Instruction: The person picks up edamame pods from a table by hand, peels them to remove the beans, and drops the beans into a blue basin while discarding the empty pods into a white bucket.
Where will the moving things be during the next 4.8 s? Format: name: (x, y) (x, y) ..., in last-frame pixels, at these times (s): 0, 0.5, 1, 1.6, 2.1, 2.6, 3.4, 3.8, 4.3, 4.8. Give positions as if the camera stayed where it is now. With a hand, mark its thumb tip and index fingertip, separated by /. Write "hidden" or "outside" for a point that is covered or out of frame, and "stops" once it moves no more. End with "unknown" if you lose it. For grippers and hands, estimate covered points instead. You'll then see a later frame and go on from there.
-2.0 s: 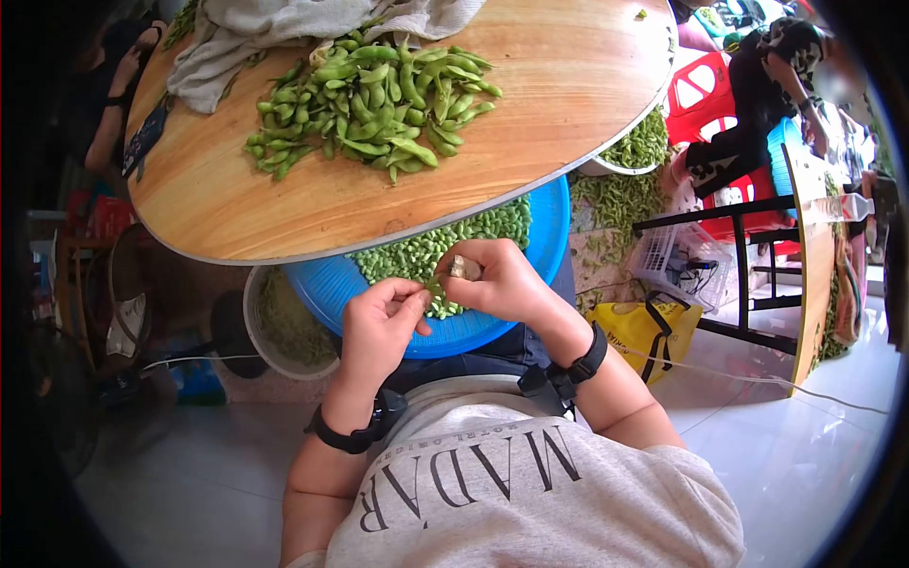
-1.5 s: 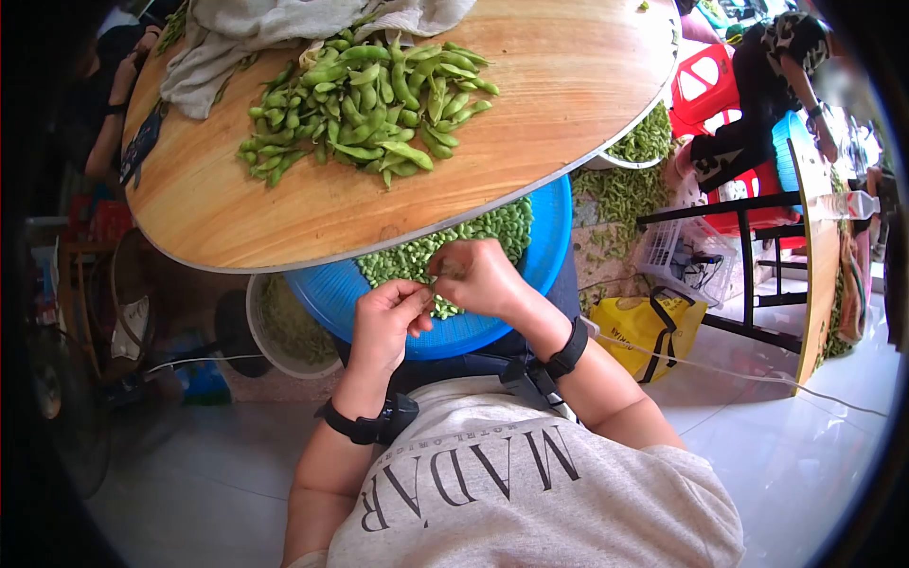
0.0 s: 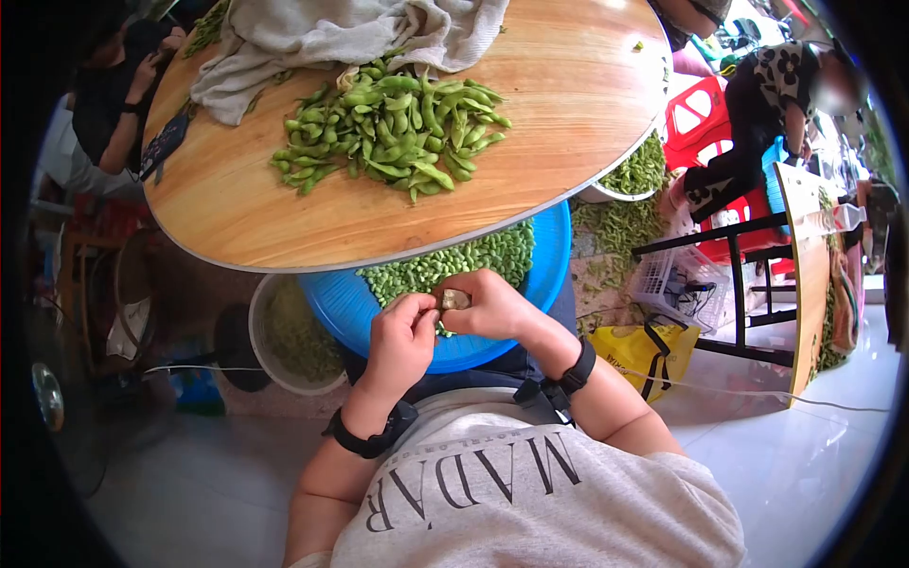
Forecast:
green edamame pod: (439, 321) (434, 298) (283, 312) hidden hidden hidden hidden hidden hidden hidden
green edamame pod: hidden hidden hidden (392, 295) (430, 319) (425, 312) (424, 312) (427, 300) (432, 312) (440, 310)
left hand: (434, 310)/(438, 306) (434, 304)/(427, 289) (295, 319)/(289, 312) (394, 303)/(405, 286) (431, 336)/(426, 319) (432, 329)/(423, 315) (410, 299)/(424, 305) (413, 304)/(420, 315) (426, 322)/(430, 314) (428, 304)/(422, 287)
right hand: (444, 317)/(441, 311) (450, 301)/(438, 285) (414, 191)/(442, 175) (431, 341)/(428, 314) (443, 296)/(441, 331) (436, 296)/(437, 323) (428, 308)/(442, 313) (437, 307)/(444, 294) (459, 289)/(464, 277) (444, 302)/(447, 295)

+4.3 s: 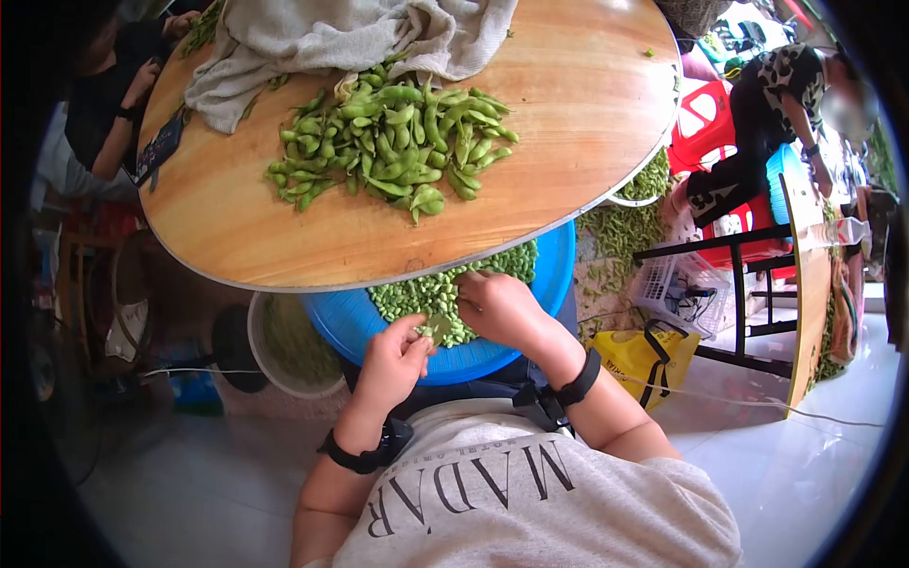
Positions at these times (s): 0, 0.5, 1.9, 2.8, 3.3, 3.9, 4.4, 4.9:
green edamame pod: hidden hidden (442, 323) (428, 351) (394, 342) hidden hidden hidden
green edamame pod: hidden hidden hidden hidden hidden (410, 180) (440, 311) (442, 331)
left hand: (428, 339)/(431, 331) (430, 324)/(424, 306) (446, 339)/(440, 319) (413, 337)/(420, 340) (393, 346)/(387, 340) (349, 270)/(336, 241) (439, 327)/(434, 300) (438, 346)/(437, 325)
right hand: (461, 306)/(467, 293) (447, 322)/(449, 313) (451, 303)/(447, 340) (433, 362)/(448, 323) (449, 342)/(441, 324) (418, 176)/(426, 172) (455, 289)/(442, 325) (448, 315)/(444, 340)

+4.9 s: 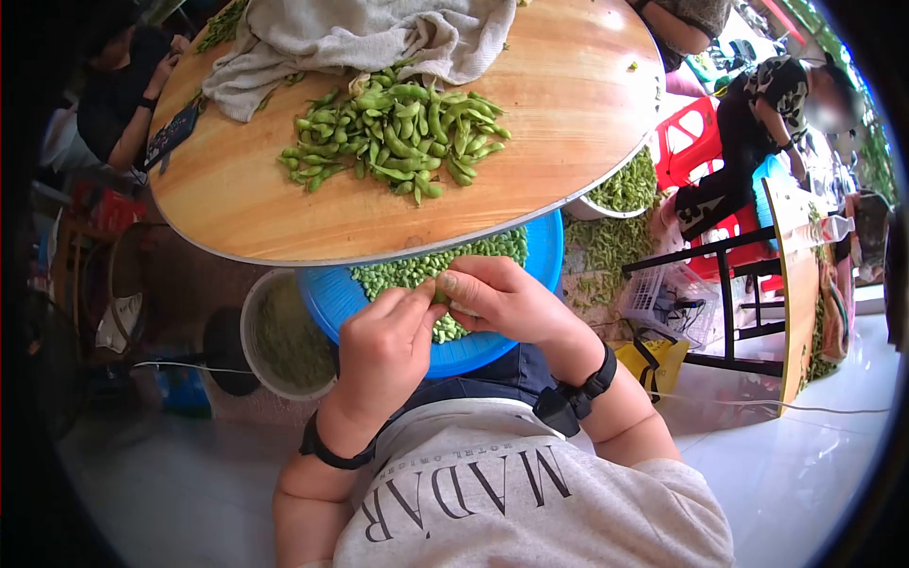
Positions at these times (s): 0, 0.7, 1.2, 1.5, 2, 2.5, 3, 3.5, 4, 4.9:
green edamame pod: (439, 294) (433, 306) (437, 339) (427, 336) (427, 323) (285, 308) hidden hidden hidden hidden
green edamame pod: hidden hidden hidden hidden hidden (437, 187) (434, 272) (423, 316) (425, 335) (426, 321)
left hand: (434, 310)/(434, 288) (420, 295)/(433, 302) (428, 336)/(440, 342) (414, 330)/(410, 311) (423, 329)/(432, 299) (296, 324)/(295, 306) (422, 296)/(424, 278) (423, 320)/(423, 312) (428, 342)/(427, 333) (421, 325)/(425, 332)
right hand: (445, 276)/(440, 305) (446, 307)/(451, 318) (443, 331)/(439, 317) (458, 307)/(453, 291) (440, 334)/(439, 322) (444, 205)/(447, 188) (434, 285)/(431, 273) (428, 309)/(460, 317) (431, 324)/(439, 350) (436, 319)/(446, 334)

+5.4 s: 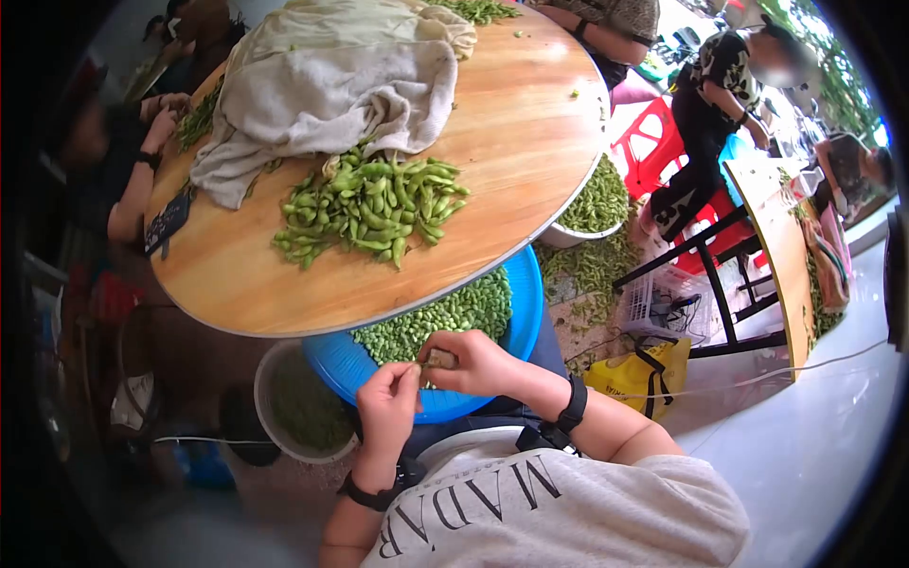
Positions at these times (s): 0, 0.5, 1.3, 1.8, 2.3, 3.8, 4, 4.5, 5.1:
green edamame pod: hidden (400, 237) (403, 299) (419, 346) (418, 358) hidden hidden hidden hidden
green edamame pod: hidden hidden hidden hidden hidden (393, 245) (392, 251) (397, 286) (415, 349)
left hand: (414, 369)/(419, 371) (304, 399)/(291, 386) (396, 308)/(391, 296) (417, 359)/(411, 347) (418, 363)/(413, 356) (354, 332)/(366, 327) (376, 293)/(388, 288) (394, 297)/(394, 278) (414, 360)/(409, 349)
right hand: (428, 376)/(425, 362) (409, 244)/(411, 233) (431, 267)/(423, 310) (427, 326)/(432, 361) (420, 346)/(428, 368) (408, 249)/(410, 240) (403, 254)/(408, 245) (410, 291)/(418, 282) (415, 328)/(417, 359)

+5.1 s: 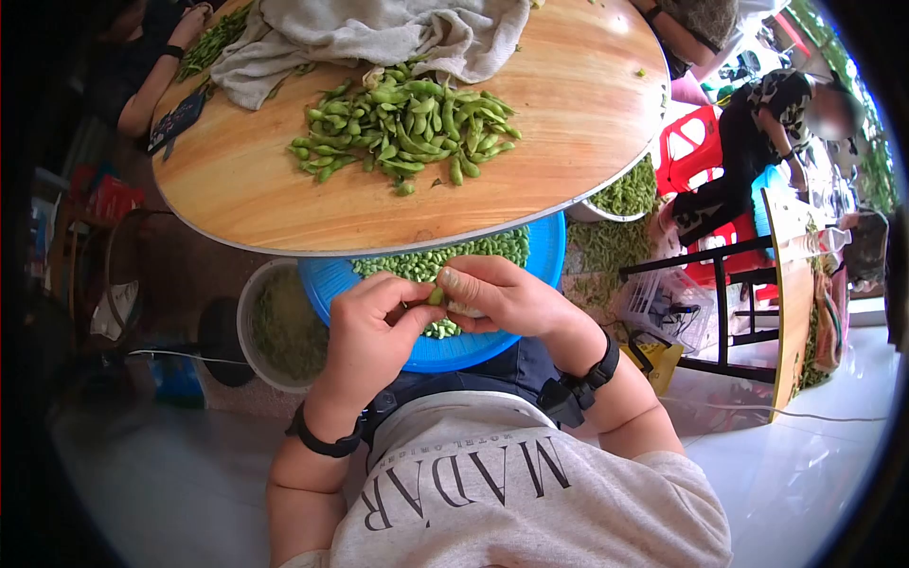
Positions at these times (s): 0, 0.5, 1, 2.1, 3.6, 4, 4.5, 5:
green edamame pod: (436, 294) (426, 293) (424, 316) hidden hidden hidden hidden hidden
green edamame pod: hidden hidden hidden (450, 230) (424, 291) (433, 292) (439, 302) (435, 304)
left hand: (431, 305)/(428, 292) (424, 300)/(424, 295) (414, 316)/(420, 320) (448, 245)/(445, 224) (416, 276)/(423, 283) (428, 307)/(426, 301) (424, 299)/(427, 296) (423, 299)/(427, 301)
right hand: (444, 270)/(435, 305) (426, 290)/(440, 310) (432, 331)/(435, 309) (489, 197)/(484, 218) (432, 303)/(444, 300) (447, 293)/(445, 282) (443, 299)/(446, 301) (441, 302)/(446, 306)

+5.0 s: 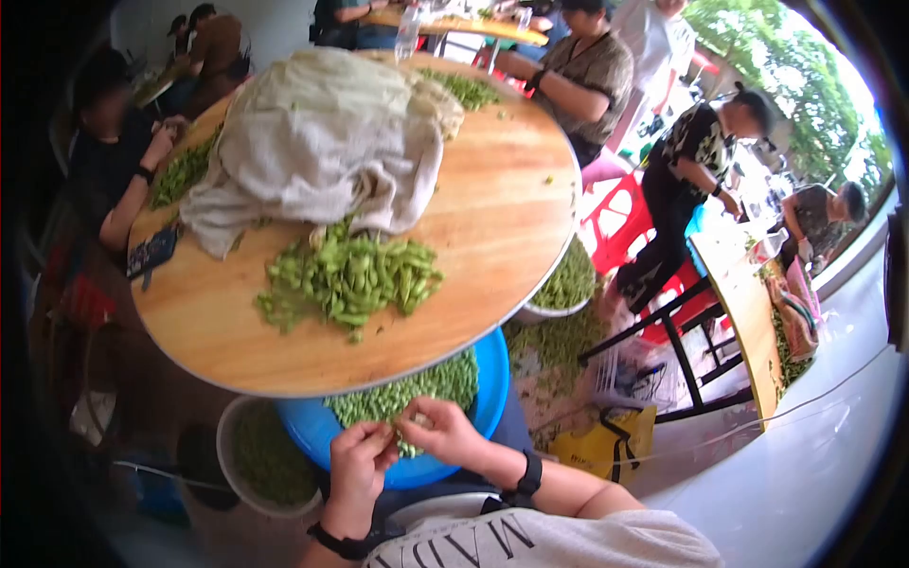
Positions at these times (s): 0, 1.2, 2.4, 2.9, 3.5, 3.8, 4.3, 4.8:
green edamame pod: (395, 427) (378, 425) (374, 440) (260, 452) hidden hidden hidden hidden
green edamame pod: hidden hidden hidden hidden (397, 369) (402, 401) (389, 422) (382, 431)
left hand: (384, 424)/(387, 426) (365, 429)/(366, 421) (371, 440)/(362, 426) (262, 456)/(255, 445) (391, 388)/(395, 368) (404, 415)/(396, 401) (393, 430)/(384, 424) (371, 434)/(375, 432)
right hand: (399, 425)/(404, 428) (384, 421)/(386, 425) (382, 445)/(385, 434) (417, 339)/(421, 326) (407, 379)/(409, 378) (411, 384)/(406, 415) (392, 411)/(388, 429) (383, 442)/(394, 429)

